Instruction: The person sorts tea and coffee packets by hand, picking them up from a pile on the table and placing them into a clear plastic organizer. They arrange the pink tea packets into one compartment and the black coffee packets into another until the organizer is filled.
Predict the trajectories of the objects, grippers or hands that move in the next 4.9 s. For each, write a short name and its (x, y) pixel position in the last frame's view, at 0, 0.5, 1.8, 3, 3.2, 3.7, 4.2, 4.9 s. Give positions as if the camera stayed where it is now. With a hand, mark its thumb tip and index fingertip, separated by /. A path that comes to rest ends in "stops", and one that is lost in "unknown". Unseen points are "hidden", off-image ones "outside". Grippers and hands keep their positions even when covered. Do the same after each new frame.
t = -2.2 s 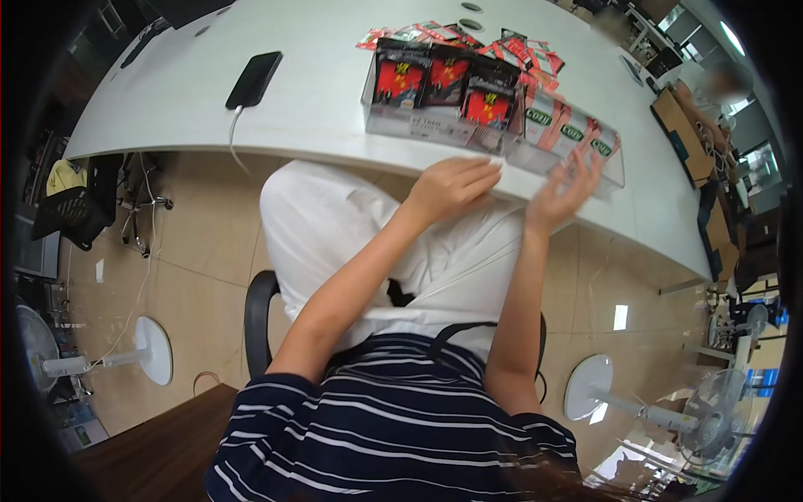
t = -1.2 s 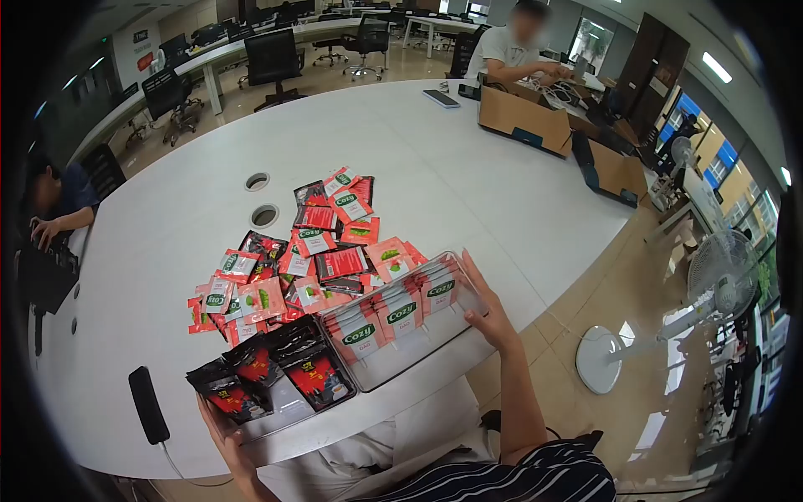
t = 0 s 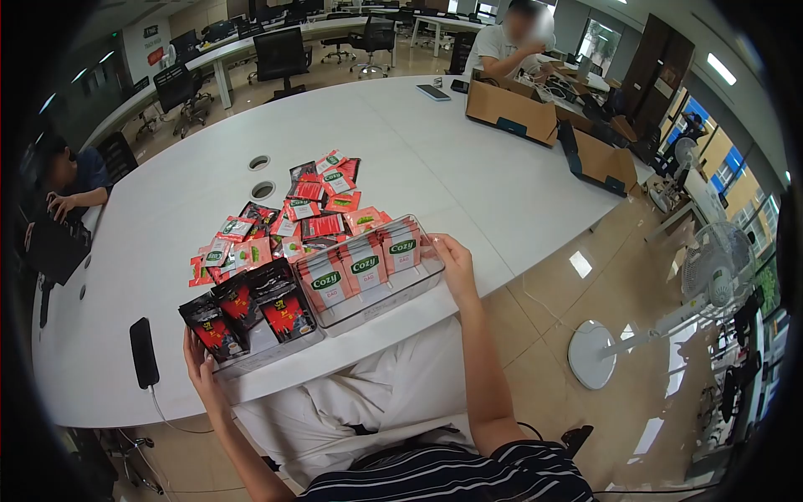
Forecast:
left hand: (208, 359)/(187, 325) (207, 351)/(187, 328) (338, 408)/(321, 395) (533, 491)/(559, 460) (532, 486)/(562, 457) (543, 472)/(575, 442) (318, 356)/(319, 340) (297, 340)/(269, 316)
right hand: (436, 238)/(425, 236) (434, 243)/(428, 243) (695, 380)/(666, 338) unknown

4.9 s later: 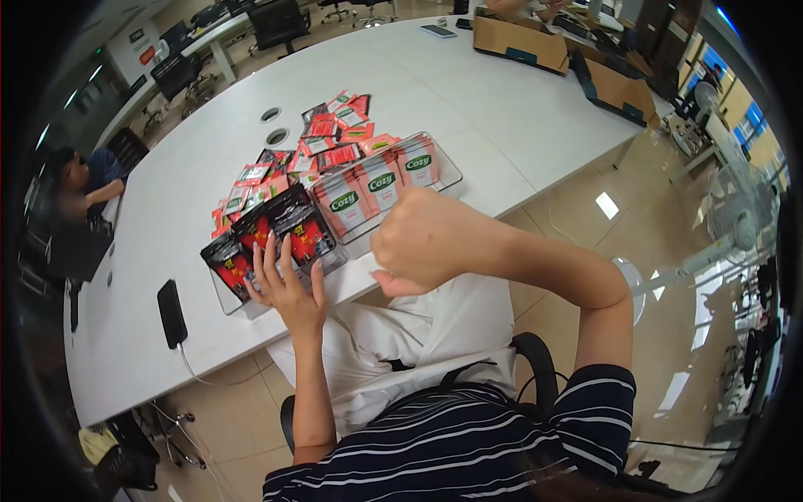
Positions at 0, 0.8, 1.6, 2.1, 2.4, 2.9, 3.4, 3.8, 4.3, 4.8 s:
left hand: (316, 262)/(286, 238) (216, 348)/(178, 262) unknown

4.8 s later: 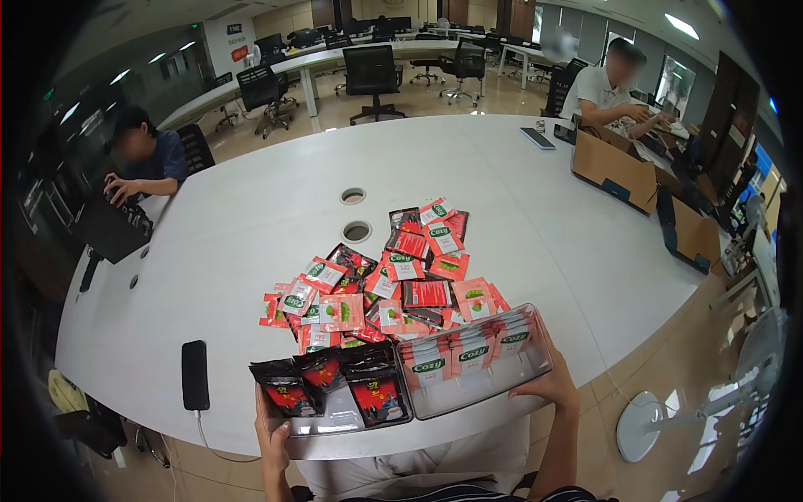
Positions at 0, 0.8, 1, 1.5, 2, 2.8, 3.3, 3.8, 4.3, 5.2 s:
left hand: (288, 426)/(261, 380) (291, 425)/(261, 380) (287, 426)/(250, 381) outside outside outside outside outside outside (286, 420)/(254, 380)
right hand: (506, 397)/(537, 315) (510, 392)/(539, 314) (512, 390)/(547, 313) (485, 498)/(486, 492) outside outside outside outside outside (540, 340)/(540, 311)

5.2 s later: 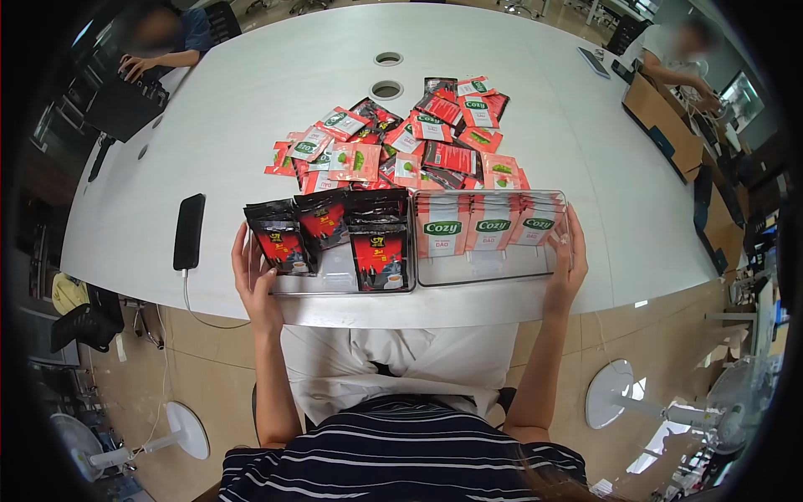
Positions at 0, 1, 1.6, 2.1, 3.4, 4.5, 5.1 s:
pink Cozy tea packet: (478, 110) (478, 110) (487, 119) (495, 105) (384, 272) (430, 234) (431, 231)
pink Cozy tea packet: (481, 138) (481, 138) hidden hidden (376, 256) (379, 305) (381, 323)
left hand: (271, 273)/(245, 224) (254, 271)/(240, 237) (253, 268)/(241, 235) (254, 265)/(242, 235) (351, 317)/(379, 276) (358, 304)/(356, 288) (365, 307)/(362, 289)
right hand: (565, 238)/(570, 209) (474, 149)/(469, 109) (499, 146)/(483, 119) (503, 125)/(488, 112) (382, 326)/(361, 302) (440, 258)/(438, 233) (433, 246)/(406, 181)

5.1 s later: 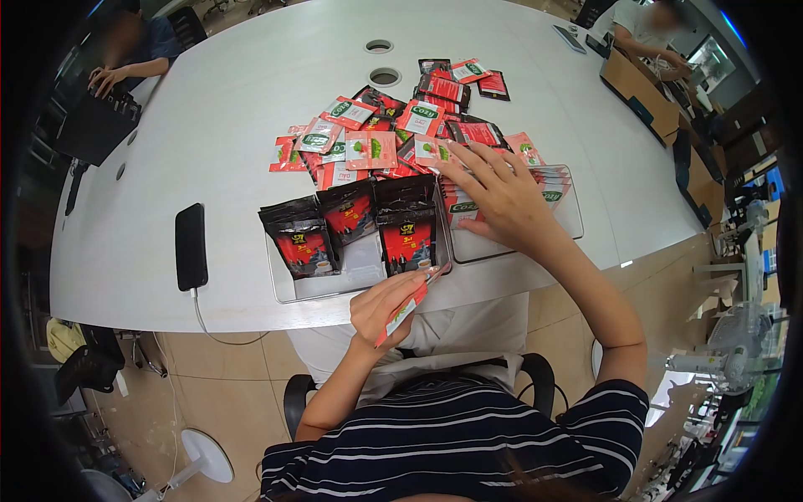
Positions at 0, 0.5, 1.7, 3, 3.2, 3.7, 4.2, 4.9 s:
pink Cozy tea packet: (465, 211) (488, 208) stops
pink Cozy tea packet: (404, 310) (405, 324) (471, 280) (476, 286) (476, 285) (478, 286) (478, 286) (552, 202)
pink Cozy tea packet: hidden hidden (524, 203) (571, 215) (558, 212) (516, 210) (518, 207) (532, 204)
left hand: (415, 294)/(418, 276) (426, 297)/(423, 281) (472, 291)/(467, 282) (473, 297)/(466, 281) (473, 297)/(466, 281) (476, 297)/(467, 282) (476, 297)/(469, 280) (479, 286)/(482, 249)
right hand: (467, 226)/(444, 165) (495, 273)/(503, 232) (520, 217)/(528, 177) (589, 228)/(589, 217) (573, 218)/(578, 209) (526, 220)/(529, 201) (520, 219)/(532, 197) (577, 220)/(576, 201)

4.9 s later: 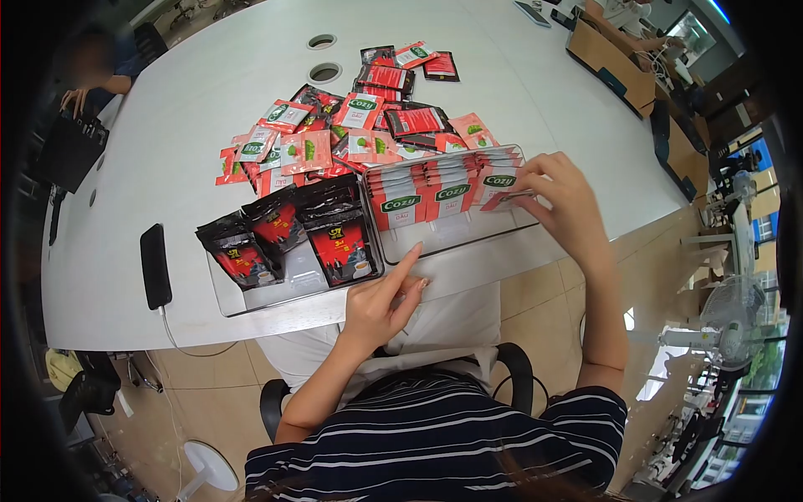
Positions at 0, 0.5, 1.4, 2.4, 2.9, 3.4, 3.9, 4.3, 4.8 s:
bunch of black and red coffee packets: (417, 122) (417, 122) (417, 122) (417, 122) (400, 115) (364, 51) (358, 63) (366, 64) (406, 39)
left hand: (420, 285)/(416, 247) (416, 283)/(417, 250) (247, 304)/(192, 271) (221, 164)/(225, 148) (239, 165)/(241, 152) (238, 167)/(239, 152) (236, 168)/(237, 155) (230, 166)/(233, 155) (158, 203)/(154, 177)
right hand: (529, 205)/(524, 184) (499, 194)/(472, 138) (549, 187)/(552, 163) (467, 110)/(468, 80) (418, 134)/(419, 117) (407, 60)/(409, 52) (369, 65)/(362, 57) (375, 65)/(365, 55) (397, 59)/(403, 26)

